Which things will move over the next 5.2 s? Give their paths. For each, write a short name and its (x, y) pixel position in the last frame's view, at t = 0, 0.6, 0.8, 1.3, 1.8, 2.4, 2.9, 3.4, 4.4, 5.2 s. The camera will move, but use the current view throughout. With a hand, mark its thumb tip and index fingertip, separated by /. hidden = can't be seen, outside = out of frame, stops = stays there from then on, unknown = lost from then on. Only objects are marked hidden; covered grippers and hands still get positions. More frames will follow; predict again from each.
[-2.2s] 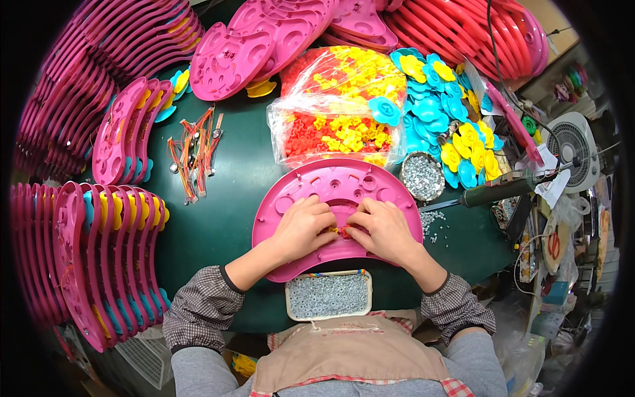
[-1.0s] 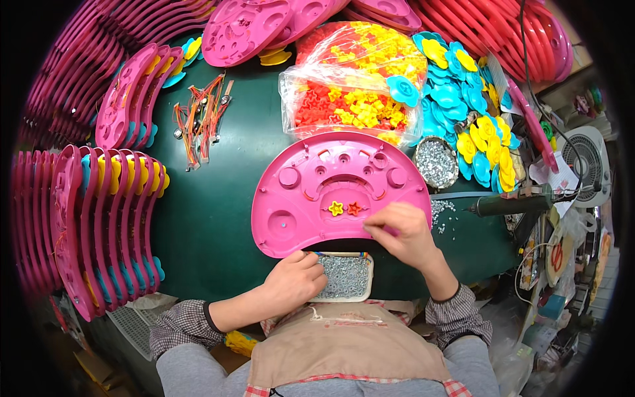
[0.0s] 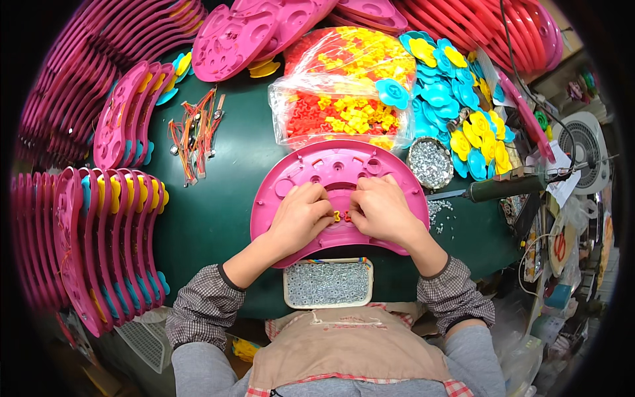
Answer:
dark green electric screwdriver: (506, 188) (506, 188) (506, 188) (506, 188) (506, 188) (508, 235) (512, 258) (513, 258) (509, 266) (471, 234)
left hand: (330, 222)/(327, 215) (328, 221)/(326, 216) (331, 218)/(328, 213) (326, 215)/(327, 212) (324, 214)/(322, 211) (323, 218)/(321, 213) (325, 217)/(323, 213) (326, 216)/(324, 212) (389, 259)/(389, 249) (389, 255)/(389, 248)
right hand: (355, 212)/(360, 209) (354, 218)/(358, 213) (364, 221)/(369, 216) (410, 220)/(416, 219) (495, 203)/(515, 183) (465, 225)/(481, 215) (482, 249)/(506, 233) (476, 251)/(501, 236) (478, 275)/(504, 249) (429, 227)/(448, 215)

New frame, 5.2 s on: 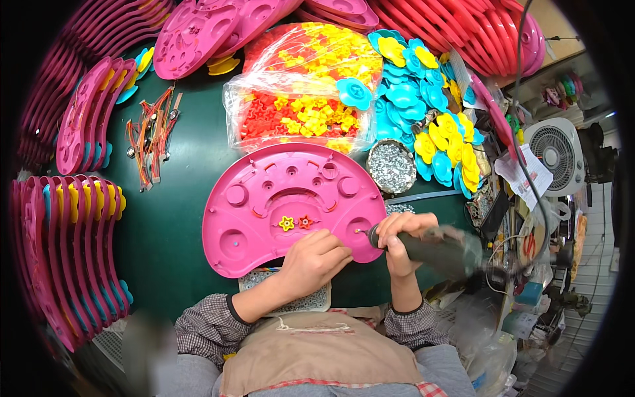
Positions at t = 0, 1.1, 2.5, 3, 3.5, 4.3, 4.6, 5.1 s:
dark green electric screwdriver: (432, 248) (441, 248) (434, 246) (476, 266) (467, 242) (504, 267) (499, 271) (489, 276)
left hand: (348, 261)/(347, 254) (354, 235)/(355, 232) (353, 222)/(349, 221) (343, 247)/(344, 242) (351, 258)/(352, 250) (404, 233)/(403, 227) (410, 223)/(410, 218) (406, 223)/(409, 218)
right hand: (388, 234)/(409, 222) (401, 235)/(421, 213) (388, 230)/(406, 213) (422, 238)/(446, 224) (431, 223)/(451, 215) (469, 261)/(492, 248) (479, 260)/(503, 249) (477, 258)/(500, 243)

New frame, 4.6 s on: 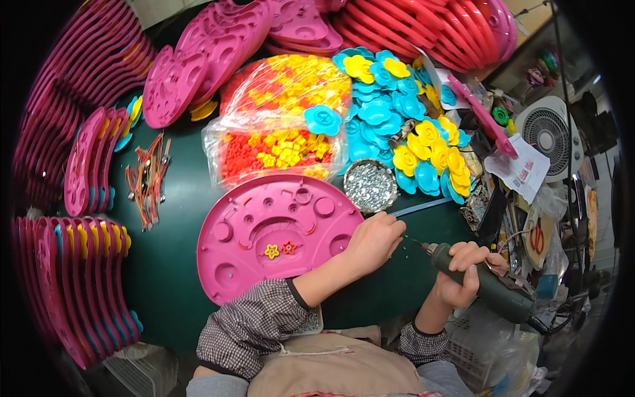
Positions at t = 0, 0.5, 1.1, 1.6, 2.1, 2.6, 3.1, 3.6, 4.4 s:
dark green electric screwdriver: (483, 281) (477, 283) (412, 312) (340, 302) (261, 278) (258, 276) (318, 316) (353, 317) (370, 319)
left hand: (398, 240)/(397, 234) (394, 240)/(397, 234) (332, 297)/(327, 291) (264, 295)/(212, 258) (264, 288)/(208, 252) (264, 287)/(212, 253) (220, 335)/(207, 337) (243, 321)/(237, 328) (259, 344)/(251, 350)
right hand: (468, 269)/(494, 253) (464, 267)/(488, 248) (382, 316)/(406, 284) (300, 301)/(322, 269) (228, 283)/(228, 255) (221, 285)/(217, 267) (294, 321)/(302, 288) (321, 319)/(332, 292) (327, 319)/(345, 297)

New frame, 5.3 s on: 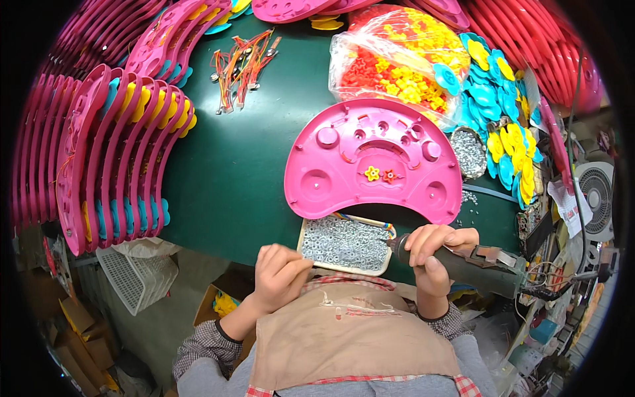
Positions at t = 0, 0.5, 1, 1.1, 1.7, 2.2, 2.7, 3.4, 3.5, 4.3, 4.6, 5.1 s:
dark green electric screwdriver: (466, 264) (482, 270) (483, 270) (484, 272) (491, 262) (486, 246) (494, 261) (492, 262) (491, 262) (484, 257) (447, 194) (480, 190)
orange circuit board with wires: hidden hidden hidden hidden hidden (283, 107) (291, 86) outside outside (212, 24) (376, 108) (415, 153)
bunch of red and orange wire harnesses: (241, 68) (241, 68) (241, 68) (241, 68) (241, 68) (249, 110) (256, 122) stops
left hand: (312, 266)/(311, 262) (371, 250)/(374, 241) (360, 249)/(369, 225) (362, 249)/(373, 224) (301, 100)/(292, 70) (277, 163)/(272, 138) (299, 84)/(292, 81) outside outside (195, 21)/(211, 23) (350, 111)/(353, 101) (311, 136)/(313, 127)
right hand: (424, 259)/(452, 236) (444, 273)/(472, 245) (436, 282)/(469, 251) (434, 283)/(468, 252) (453, 254)/(481, 233) (457, 240)/(481, 217) (461, 250)/(487, 233) (459, 252)/(481, 232) (458, 251)/(484, 233) (446, 248)/(465, 223) (371, 226)/(387, 146) (430, 207)/(441, 134)

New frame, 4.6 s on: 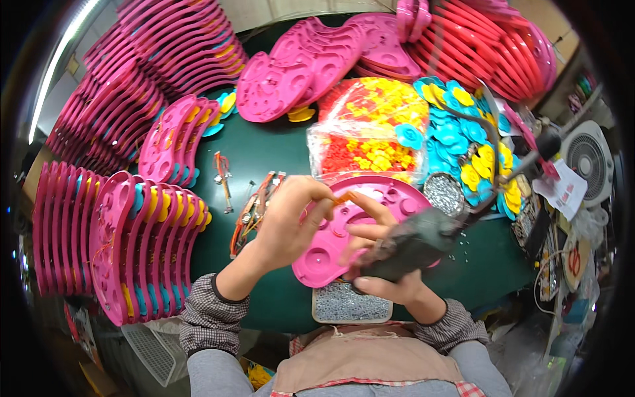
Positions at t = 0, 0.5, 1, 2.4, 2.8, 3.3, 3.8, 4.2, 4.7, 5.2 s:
dark green electric screwdriver: (407, 248) (441, 233) (455, 248) (452, 231) (448, 299) (471, 292) (472, 288) (469, 279) (440, 248) (458, 247)
orange circuit board with wires: (339, 200) (384, 220) (129, 161) (377, 239) (375, 243) stops
left hand: (324, 205)/(324, 198) (305, 223)/(305, 215) (149, 192)/(141, 176) (373, 247)/(370, 241) (377, 275)/(377, 257) (382, 292)/(383, 284) (381, 290)/(382, 283) (383, 287)/(381, 283) (360, 252)/(357, 247) (361, 255)/(358, 250)
right hand: (354, 285)/(352, 227) (400, 260)/(401, 199) (417, 269)/(425, 214) (418, 230)/(435, 213) (407, 299)/(424, 280) (438, 301)/(463, 275) (436, 296)/(460, 270) (430, 281)/(453, 258) (395, 245)/(414, 227) (423, 242)/(445, 222)

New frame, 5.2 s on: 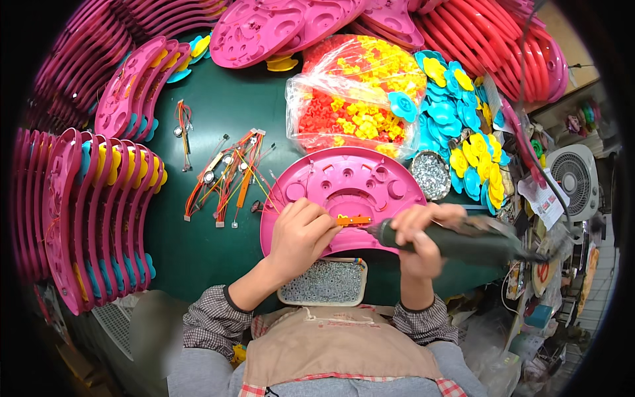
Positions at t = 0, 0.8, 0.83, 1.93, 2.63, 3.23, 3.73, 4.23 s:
dark green electric screwdriver: (451, 241) (456, 265) (456, 265) (425, 220) (458, 251) (461, 258) (488, 243) (497, 210)
orange circuit board with wires: (352, 220) (352, 220) (352, 220) (352, 220) (348, 221) (344, 221) (337, 226) (345, 234)
bunch of red and orange wire harnesses: (224, 177) (224, 177) (224, 177) (224, 177) (222, 174) (231, 188) stops
left hand: (333, 231)/(330, 226) (342, 262)/(345, 254) (342, 262)/(345, 253) (300, 248)/(285, 221) (257, 204)/(264, 190) (371, 205)/(383, 192) (368, 181)/(371, 171) (378, 193)/(379, 184)
right hand: (412, 230)/(440, 210) (423, 272)/(446, 237) (420, 270)/(444, 236) (378, 216)/(399, 191) (430, 244)/(448, 225) (423, 247)/(443, 232) (456, 226)/(477, 216) (467, 187)/(489, 179)

